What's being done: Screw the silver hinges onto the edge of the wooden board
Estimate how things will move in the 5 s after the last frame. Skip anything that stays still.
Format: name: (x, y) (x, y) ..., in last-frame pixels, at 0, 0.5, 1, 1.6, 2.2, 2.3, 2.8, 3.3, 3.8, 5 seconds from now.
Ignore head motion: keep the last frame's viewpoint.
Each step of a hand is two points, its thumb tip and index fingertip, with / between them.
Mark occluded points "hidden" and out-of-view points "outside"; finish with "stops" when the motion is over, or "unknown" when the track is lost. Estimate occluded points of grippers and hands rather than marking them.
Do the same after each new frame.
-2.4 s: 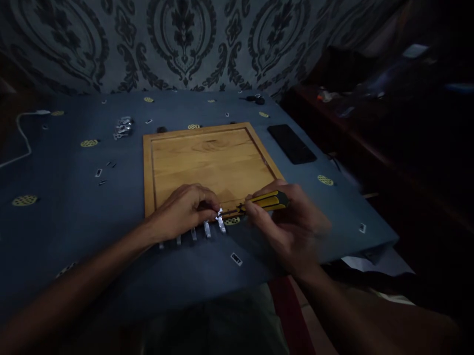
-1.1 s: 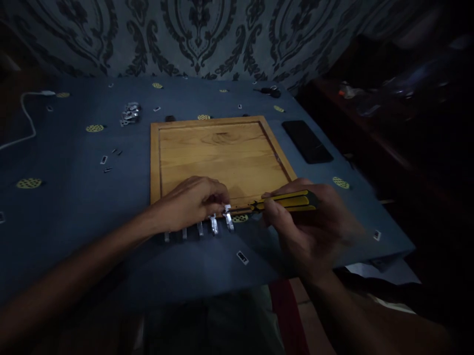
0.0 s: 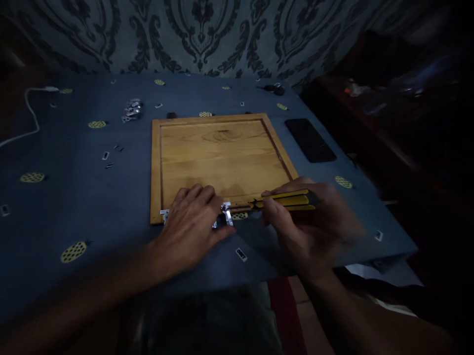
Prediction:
yellow and black screwdriver: (276, 202) (283, 202) (279, 203) (287, 204) (280, 200) (279, 200) (269, 192) (261, 187) (261, 189) (261, 202)
right hand: (259, 195)/(273, 204) (268, 194)/(279, 197) (261, 197)/(271, 201) (275, 197)/(291, 201) (265, 193)/(277, 199) (265, 194)/(275, 200) (259, 193)/(256, 188) (243, 189)/(261, 186) (249, 186)/(263, 185) (261, 201)/(267, 190)

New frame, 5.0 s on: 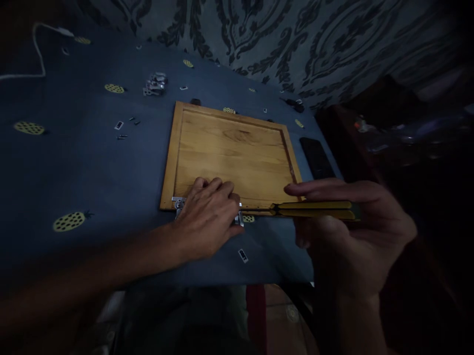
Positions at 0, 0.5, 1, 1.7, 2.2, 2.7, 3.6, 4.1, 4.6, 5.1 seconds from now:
yellow and black screwdriver: (300, 209) (298, 207) (297, 205) (294, 203) (303, 203) (304, 200) (298, 201) (288, 204) (291, 200) (296, 201)
right hand: (300, 208)/(312, 199) (315, 206)/(323, 192) (319, 202)/(322, 181) (298, 201)/(316, 188) (308, 195)/(330, 184) (309, 190)/(319, 181) (307, 192)/(317, 188) (286, 201)/(311, 188) (291, 196)/(306, 179) (301, 197)/(314, 182)

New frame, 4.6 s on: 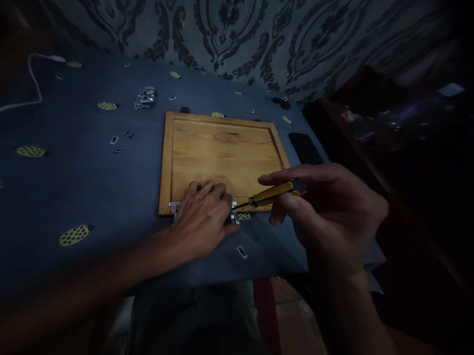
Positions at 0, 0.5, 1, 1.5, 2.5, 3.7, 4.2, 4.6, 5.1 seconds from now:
yellow and black screwdriver: (270, 195) (275, 196) (274, 199) (274, 200) (291, 194) (276, 195) (275, 197) (274, 198) (289, 197)
right hand: (270, 192)/(279, 176) (279, 192)/(287, 178) (275, 199)/(289, 185) (272, 200)/(288, 187) (305, 177)/(306, 176) (274, 192)/(286, 184) (271, 195)/(280, 186) (264, 198)/(276, 190) (293, 185)/(307, 180)

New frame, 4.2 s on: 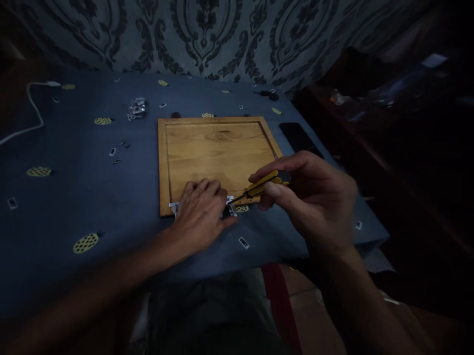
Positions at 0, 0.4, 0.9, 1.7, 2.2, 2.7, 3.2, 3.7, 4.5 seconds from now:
yellow and black screwdriver: (259, 185) (259, 187) (273, 184) (260, 186) (261, 189) (272, 185) (269, 185) (260, 185) (276, 189)
right hand: (256, 185)/(262, 175) (251, 188)/(260, 180) (275, 173)/(285, 167) (260, 184)/(260, 168) (255, 189)/(263, 171) (274, 175)/(285, 172) (269, 176)/(275, 176) (266, 180)/(260, 165) (288, 182)/(298, 169)

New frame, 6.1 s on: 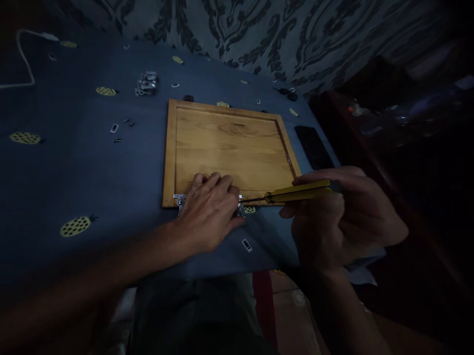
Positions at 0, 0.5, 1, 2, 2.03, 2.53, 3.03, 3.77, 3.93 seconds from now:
yellow and black screwdriver: (293, 193) (307, 195) (296, 193) (293, 196) (293, 196) (292, 196) (312, 201) (293, 195) (292, 193)
right hand: (308, 188)/(308, 176) (340, 186)/(336, 173) (319, 189)/(322, 176) (297, 192)/(303, 182) (298, 192)/(305, 183) (291, 189)/(307, 190) (320, 196)/(323, 183) (293, 190)/(306, 185) (292, 187)/(301, 183)

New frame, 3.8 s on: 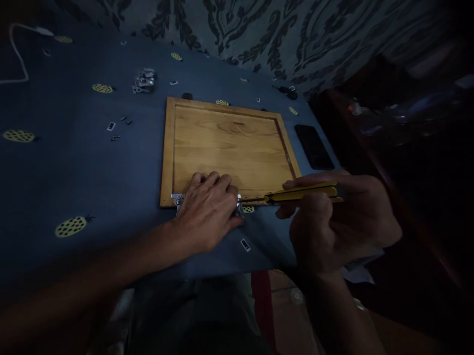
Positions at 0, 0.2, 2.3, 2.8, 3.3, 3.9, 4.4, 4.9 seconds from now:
yellow and black screwdriver: (293, 195) (292, 193) hidden hidden (302, 194) (295, 190) stops

